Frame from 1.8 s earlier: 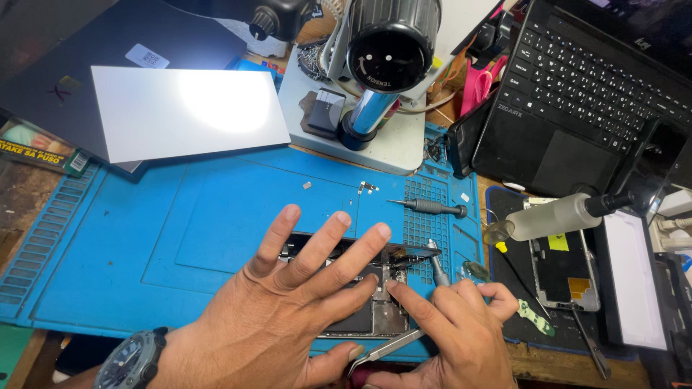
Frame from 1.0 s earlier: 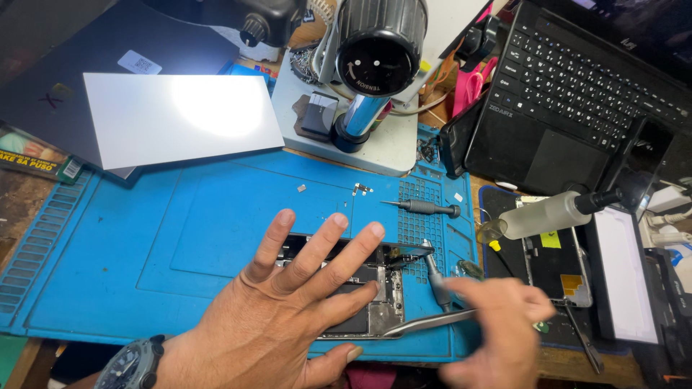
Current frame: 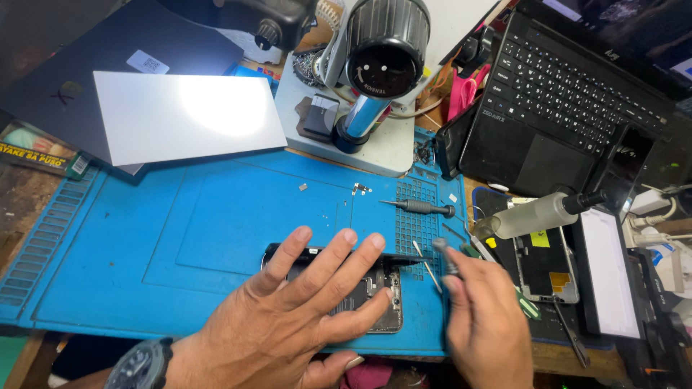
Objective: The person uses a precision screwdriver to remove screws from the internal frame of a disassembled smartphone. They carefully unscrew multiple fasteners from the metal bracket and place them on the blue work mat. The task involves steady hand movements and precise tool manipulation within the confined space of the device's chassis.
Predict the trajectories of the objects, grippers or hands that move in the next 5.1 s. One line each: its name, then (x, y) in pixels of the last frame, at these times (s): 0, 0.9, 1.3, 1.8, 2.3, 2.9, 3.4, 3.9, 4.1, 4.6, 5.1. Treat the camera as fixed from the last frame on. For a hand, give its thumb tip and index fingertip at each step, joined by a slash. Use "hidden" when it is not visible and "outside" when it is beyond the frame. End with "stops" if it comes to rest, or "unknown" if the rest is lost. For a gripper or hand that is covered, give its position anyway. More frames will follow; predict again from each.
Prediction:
gray precision screwdriver with silver cap: (449, 263) (517, 237) (458, 179) (433, 185) (439, 189) (440, 194) (546, 212) (458, 304) (440, 304) (438, 306) (445, 330)
left hand: (355, 359)/(384, 293) (367, 369)/(369, 289) (358, 323)/(360, 293) (354, 317)/(362, 293) (359, 323)/(365, 297) (358, 317)/(352, 303) (356, 319)/(344, 312) (362, 317)/(354, 303) (359, 320)/(353, 305) (357, 318)/(350, 312) (357, 317)/(346, 311)
right hand: (447, 278)/(454, 253) (494, 241)/(526, 223) (433, 209)/(488, 157) (414, 216)/(443, 176) (412, 222)/(434, 182) (408, 225)/(424, 183) (503, 233)/(566, 193) (446, 307)/(490, 276) (430, 305)/(471, 275) (426, 305)/(466, 276) (436, 328)/(486, 312)

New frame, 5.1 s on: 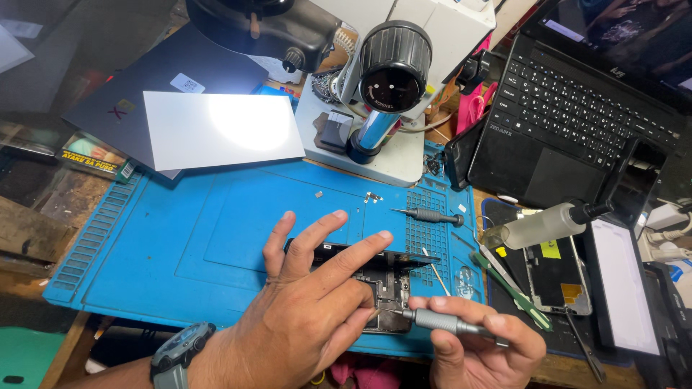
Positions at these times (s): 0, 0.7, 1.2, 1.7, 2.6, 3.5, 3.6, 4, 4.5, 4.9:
gray precision screwdriver with silver cap: (447, 323) (444, 325) (443, 326) (445, 325) (448, 296) (466, 295) (470, 296) (462, 295) (453, 291) (452, 292)
left hand: (367, 317)/(358, 310) (369, 318)/(361, 309) (369, 316)/(361, 309) (369, 318)/(362, 306) (383, 358)/(381, 298) (378, 354)/(383, 291) (375, 357)/(380, 299) (378, 365)/(395, 296) (390, 356)/(388, 292) (391, 352)/(379, 291)
right hand: (444, 331)/(493, 316) (441, 333)/(488, 316) (439, 333)/(487, 316) (440, 333)/(490, 318) (435, 307)/(483, 276) (454, 300)/(512, 280) (459, 299)/(520, 280) (453, 299)/(510, 277) (441, 299)/(493, 277) (442, 300)/(490, 278)

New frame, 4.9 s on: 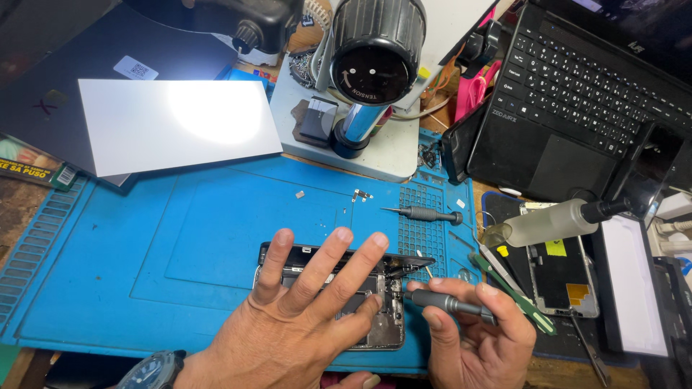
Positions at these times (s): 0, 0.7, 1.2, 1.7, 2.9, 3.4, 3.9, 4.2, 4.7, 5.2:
gray precision screwdriver with silver cap: (446, 303) (460, 310) (466, 304) (446, 298) (441, 299) (442, 299) (450, 297) (472, 298) (464, 297) (464, 290)
left hand: (379, 373)/(366, 303) (372, 319)/(373, 300) (369, 319)/(371, 297) (367, 359)/(373, 294) (353, 358)/(361, 301) (357, 356)/(367, 301) (355, 361)/(376, 298) (354, 360)/(372, 304) (354, 357)/(375, 307) (352, 362)/(372, 309)
right hand: (434, 310)/(487, 288) (453, 313)/(506, 291) (471, 307)/(513, 278) (444, 296)/(485, 265) (440, 300)/(476, 264) (442, 297)/(478, 264) (451, 298)/(488, 265) (470, 296)/(515, 279) (462, 296)/(510, 277) (465, 288)/(502, 256)

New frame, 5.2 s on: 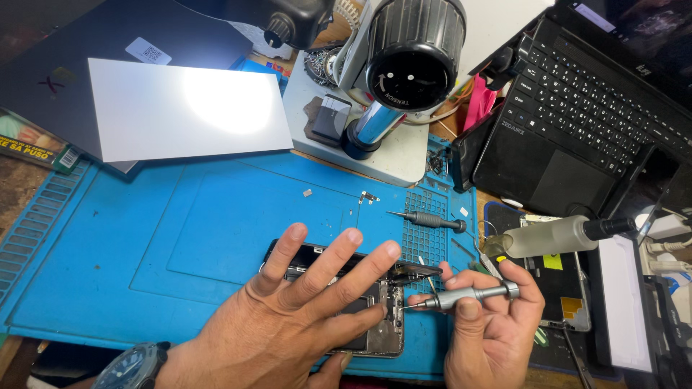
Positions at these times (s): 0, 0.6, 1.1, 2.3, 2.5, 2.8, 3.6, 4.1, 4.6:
gray precision screwdriver with silver cap: (465, 297) (464, 316) (432, 322) (426, 320) (425, 320) (452, 318) (445, 302) stops
left hand: (352, 364)/(375, 311) (364, 342)/(349, 310) (358, 330)/(338, 320) (352, 335)/(326, 329) (350, 336)/(328, 328) (345, 356)/(343, 325) (356, 386)/(374, 313) stops
right hand: (467, 295)/(504, 265) (458, 313)/(510, 291) (424, 323)/(476, 293) (417, 321)/(468, 289) (417, 321)/(469, 289) (441, 318)/(496, 297) (431, 305)/(491, 279) (428, 305)/(482, 277) (428, 303)/(484, 277)

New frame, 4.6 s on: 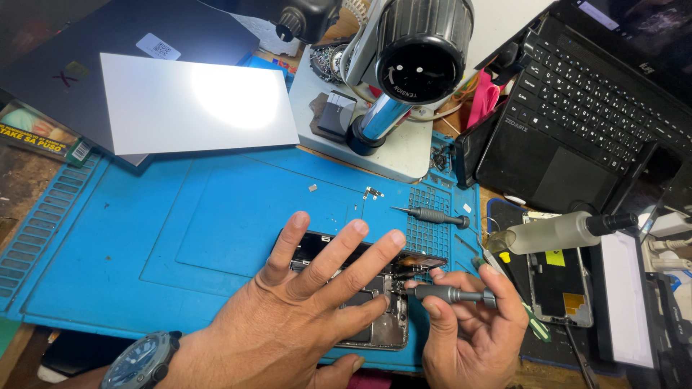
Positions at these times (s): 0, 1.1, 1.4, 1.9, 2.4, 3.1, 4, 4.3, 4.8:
gray precision screwdriver with silver cap: (446, 294) (446, 308) (446, 306) (448, 306) (460, 304) (447, 302) (439, 302) (436, 299) (432, 295)
right hand: (433, 296)/(488, 271) (438, 314)/(487, 274) (438, 310)/(488, 274) (439, 310)/(491, 273) (445, 306)/(508, 287) (430, 304)/(488, 280) (420, 310)/(475, 283) (421, 305)/(472, 278) (425, 309)/(468, 274)

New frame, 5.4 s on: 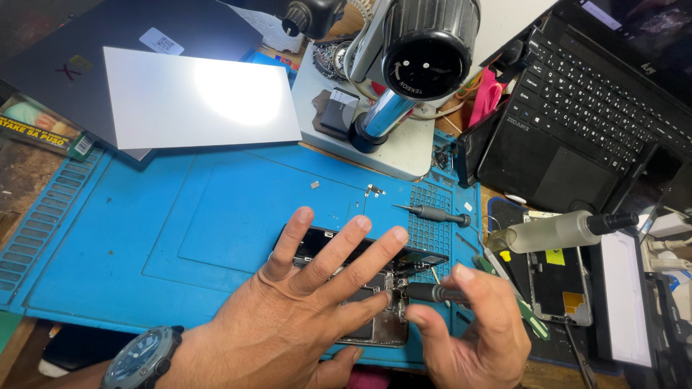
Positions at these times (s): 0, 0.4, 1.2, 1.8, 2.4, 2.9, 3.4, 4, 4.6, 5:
gray precision screwdriver with silver cap: (432, 292) (433, 294) (431, 291) (435, 288) (434, 293) (437, 293) (453, 298) (475, 309) (456, 311) (465, 308)
opened smartphone with attached screen: (350, 286) (351, 287) (349, 286) (350, 286) (350, 287) (352, 287) (353, 286) (357, 287) (366, 285) (369, 286)
left hand: (359, 360)/(384, 304) (359, 360)/(385, 302) (356, 359)/(371, 305) (352, 352)/(370, 307) (354, 350)/(369, 307) (353, 352)/(371, 307) (354, 352)/(372, 304) (368, 333)/(374, 287) (371, 318)/(362, 296) (379, 327)/(379, 301)
right hand: (417, 304)/(463, 269) (421, 300)/(467, 271) (421, 301)/(466, 265) (425, 302)/(472, 263) (423, 299)/(473, 264) (413, 306)/(472, 270) (430, 304)/(500, 278) (480, 308)/(520, 280) (460, 310)/(493, 272) (466, 308)/(497, 269)

